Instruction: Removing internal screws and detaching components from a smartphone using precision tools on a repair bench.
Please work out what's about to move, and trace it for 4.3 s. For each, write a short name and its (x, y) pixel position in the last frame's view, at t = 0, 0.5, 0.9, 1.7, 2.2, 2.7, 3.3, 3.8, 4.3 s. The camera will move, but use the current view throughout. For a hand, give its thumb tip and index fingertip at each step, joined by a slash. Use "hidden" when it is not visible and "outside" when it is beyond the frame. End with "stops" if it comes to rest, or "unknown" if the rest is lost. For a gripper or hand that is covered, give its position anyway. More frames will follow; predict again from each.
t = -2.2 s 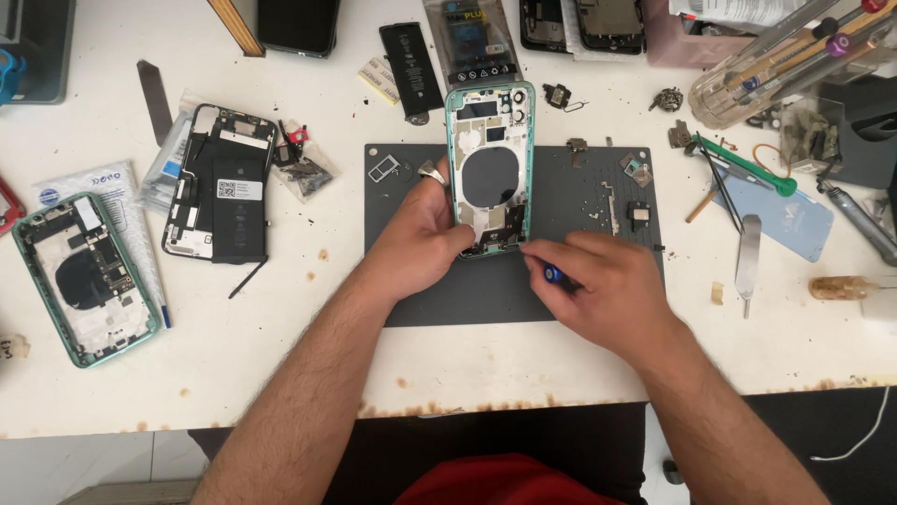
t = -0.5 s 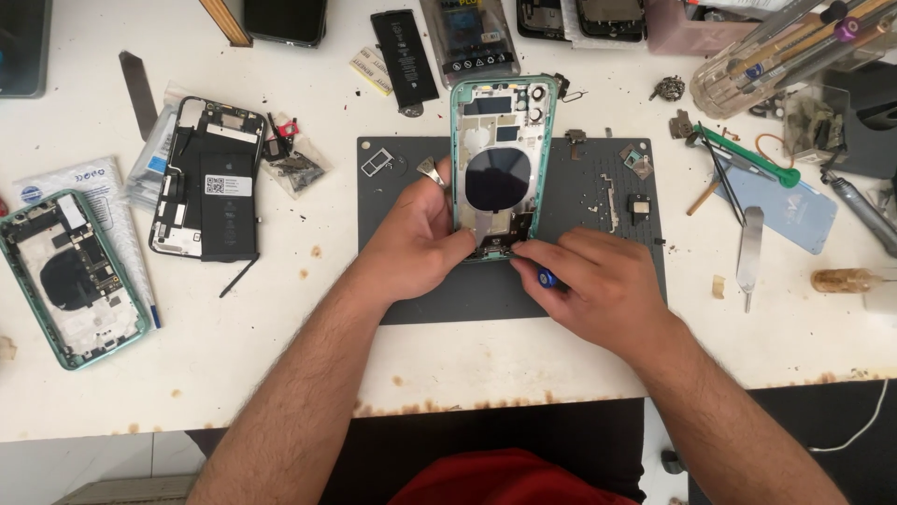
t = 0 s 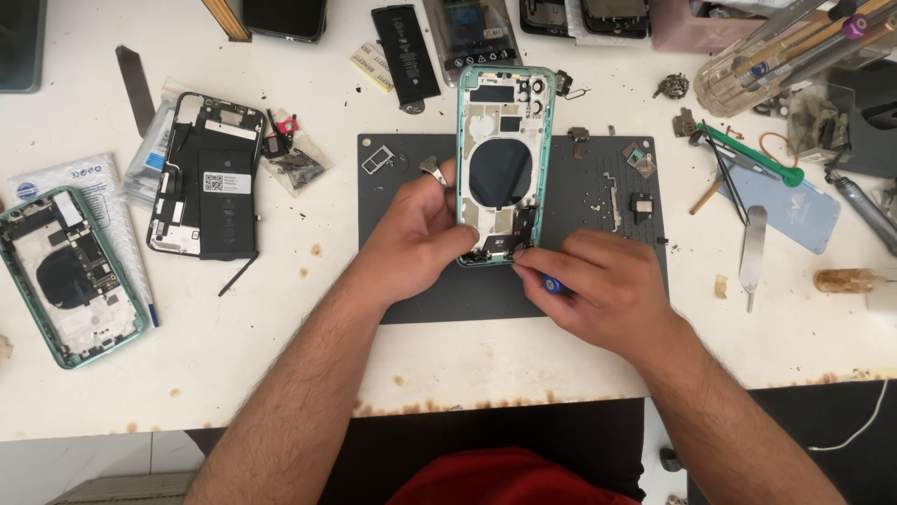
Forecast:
green phone housing without logic board: (502, 167) (500, 171) (502, 165) (513, 162) (533, 176) (538, 178) (540, 177) (525, 176) (514, 173)
blue-capped precision screwdriver: (556, 288) (548, 296) (552, 290) (616, 288) (618, 273) (615, 273) (611, 268) (627, 272) (636, 266)
left hand: (473, 230)/(508, 171) (472, 233)/(502, 187) (468, 230)/(501, 177) (512, 252)/(523, 194) (482, 237)/(541, 212) (481, 236)/(539, 224) (484, 235)/(546, 211) (468, 217)/(522, 174) (487, 225)/(517, 196)
right hand: (524, 259)/(520, 264) (525, 264)/(516, 268) (528, 257)/(519, 261) (550, 272)/(533, 247) (550, 264)/(531, 245) (548, 261)/(541, 265) (545, 263)/(592, 291) (555, 263)/(605, 286) (556, 253)/(577, 203)

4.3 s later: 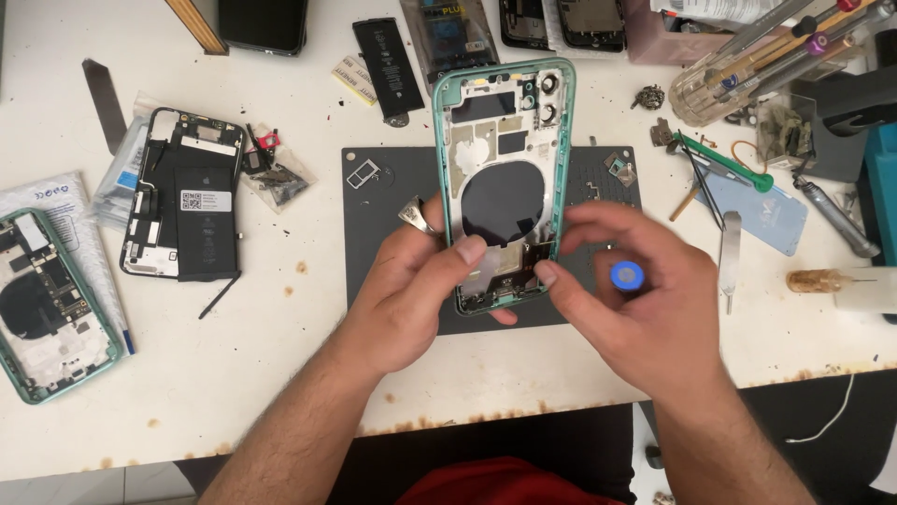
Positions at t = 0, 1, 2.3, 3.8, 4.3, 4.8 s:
blue-capped precision screwdriver: (625, 279) (608, 283) (581, 266) stops
left hand: (478, 242)/(507, 212) (505, 279)/(507, 201) (502, 274)/(515, 205) (494, 278)/(504, 217) stops
right hand: (547, 267)/(565, 218) (536, 262)/(545, 216) (519, 285)/(514, 248) (524, 286)/(527, 256) (521, 288)/(521, 252) (518, 283)/(513, 245)

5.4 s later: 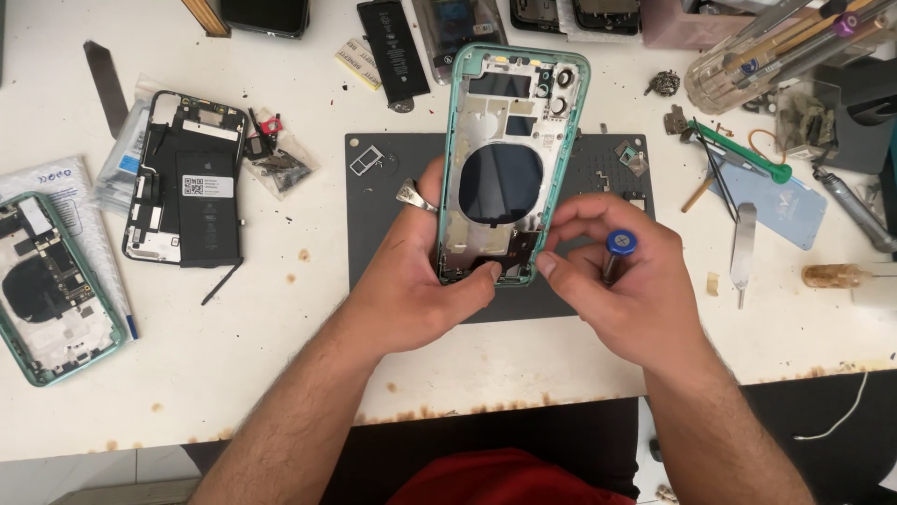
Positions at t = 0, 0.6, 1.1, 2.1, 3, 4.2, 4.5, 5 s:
green phone housing without logic board: (507, 168) (524, 238) (467, 185) (468, 292) (462, 291) (469, 297) (468, 298) (462, 302)
blue-capped precision screwdriver: (615, 260) (680, 186) (621, 288) (569, 182) (562, 184) stops
left hand: (497, 262)/(490, 151) (479, 285)/(519, 234) (341, 162)/(440, 110) (433, 200)/(525, 237) (455, 216)/(519, 289) (453, 218)/(517, 234) (452, 222)/(518, 268) (446, 215)/(511, 286)
right hand: (542, 258)/(550, 231) (627, 153)/(584, 153) (556, 270)/(544, 239) (481, 186)/(467, 177) (478, 191)/(469, 185) stops

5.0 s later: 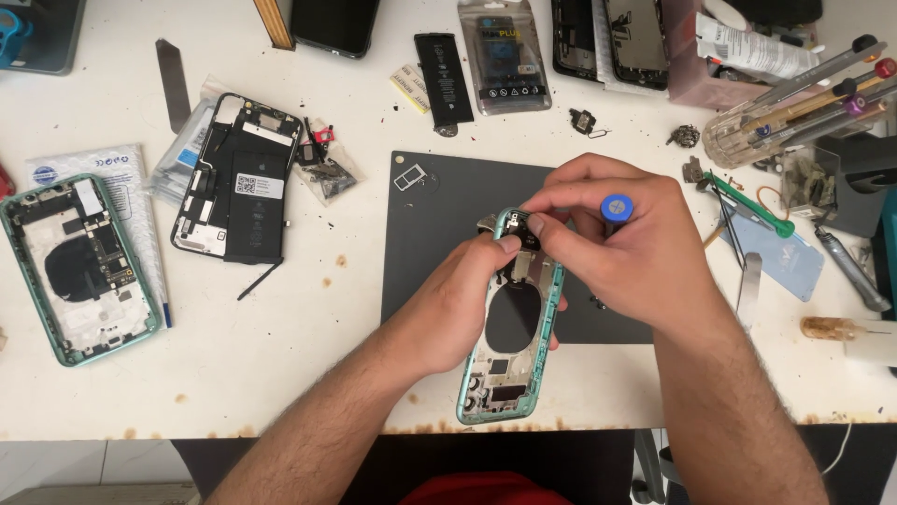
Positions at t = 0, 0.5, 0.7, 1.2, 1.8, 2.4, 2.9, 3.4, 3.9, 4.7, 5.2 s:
green phone housing without logic board: (512, 318) (513, 320) (511, 322) (511, 325) (509, 328) (510, 330) (504, 341) (503, 337) (495, 341) (531, 173) (542, 193)
blue-capped precision screwdriver: (612, 219) (614, 236) (607, 242) (609, 237) (610, 237) (613, 236) (639, 241) (673, 249) (658, 263) (651, 289) (667, 361)
left hand: (508, 236)/(559, 308) (515, 241)/(555, 316) (507, 241)/(553, 315) (510, 239)/(552, 312) (506, 245)/(558, 320) (517, 257)/(560, 329) (510, 262)/(563, 311) (510, 271)/(565, 305) (510, 265)/(564, 305) (527, 233)/(519, 204) (537, 260)/(544, 205)
right hand: (534, 221)/(523, 209) (537, 222)/(529, 214) (537, 220)/(525, 213) (539, 223)/(527, 218) (539, 232)/(530, 223) (541, 233)/(528, 227) (582, 249)/(540, 230) (595, 247)/(571, 232) (585, 269)/(557, 263) (580, 270)/(576, 291) (583, 307)/(594, 291)

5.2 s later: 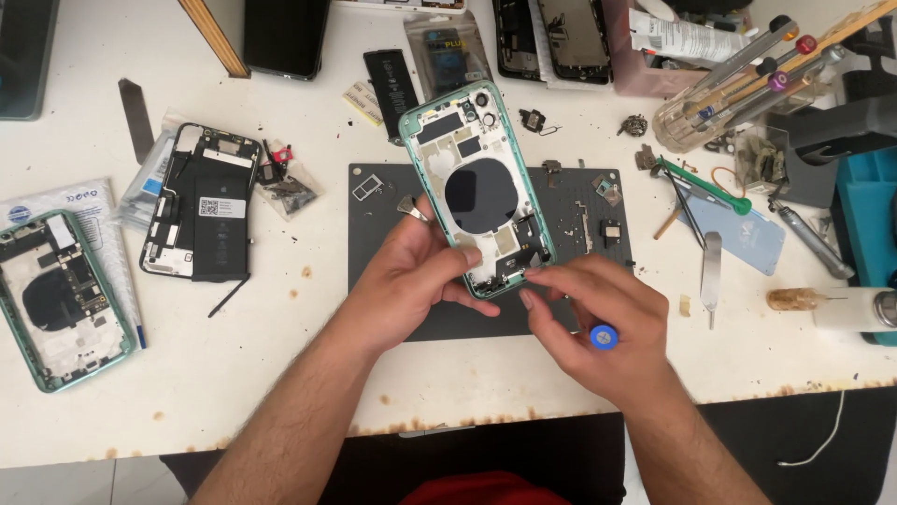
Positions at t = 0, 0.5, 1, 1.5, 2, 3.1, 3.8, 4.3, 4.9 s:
green phone housing without logic board: (478, 191) (484, 193) (484, 193) (489, 197) (492, 204) (493, 208) (494, 201) stops
blue-capped precision screwdriver: (603, 338) (596, 338) (592, 332) (629, 315) (587, 316) (544, 327) (547, 317) (539, 334) (525, 338)
left hand: (478, 253)/(484, 202) (490, 294)/(490, 205) (487, 288)/(489, 210) (481, 292)/(499, 198) (484, 292)/(502, 214) (488, 293)/(506, 219) (488, 289)/(504, 213) (485, 293)/(496, 227) (488, 291)/(497, 217)
right hand: (525, 295)/(530, 278) (524, 296)/(524, 282) (522, 298)/(524, 278) (576, 304)/(570, 286) (551, 307)/(528, 292) (527, 320)/(496, 294) (530, 302)/(509, 283) (531, 310)/(504, 296) (513, 321)/(498, 294)

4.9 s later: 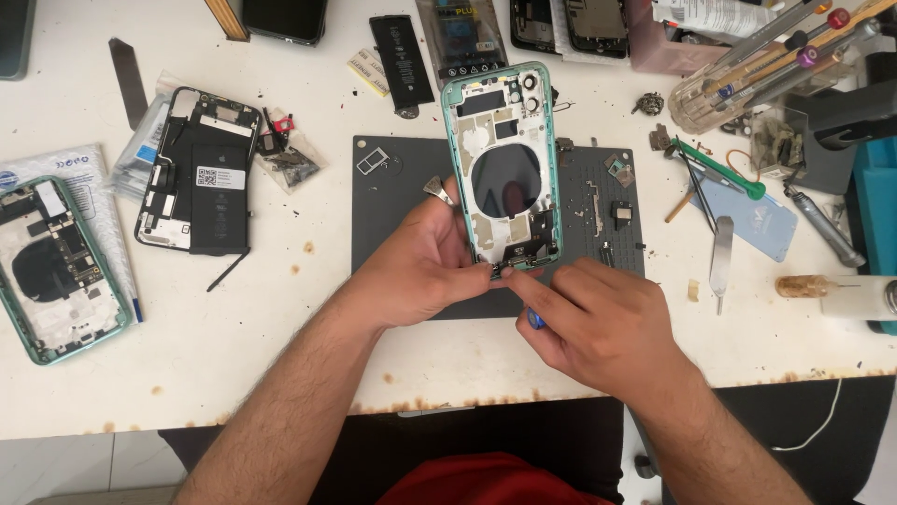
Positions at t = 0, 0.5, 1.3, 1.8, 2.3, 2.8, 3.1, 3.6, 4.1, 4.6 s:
green phone housing without logic board: (503, 173) (505, 173) (521, 179) (500, 166) (501, 168) (500, 169) (501, 171) (499, 173) stops
blue-capped precision screwdriver: (537, 320) (536, 329) (533, 332) (697, 255) (702, 262) (704, 270) stops
tiny black phone component: (572, 274) (572, 274) (572, 274) (572, 274) (572, 274) (572, 274) (574, 274) (581, 274) (512, 250) (505, 256)
left hand: (499, 271)/(510, 194) (500, 285)/(511, 192) (502, 280)/(528, 201) (491, 267)/(501, 164) (500, 273)/(504, 165) (496, 272)/(503, 172) (490, 272)/(509, 182) (488, 252)/(511, 181) stops
right hand: (524, 303)/(508, 274) (527, 302)/(509, 276) (525, 304)/(506, 279) (667, 255)/(660, 215) (690, 255)/(688, 250) (586, 285)/(575, 259) (577, 278)/(567, 264) (581, 285)/(568, 266) (527, 250)/(513, 241) (524, 256)/(508, 253)

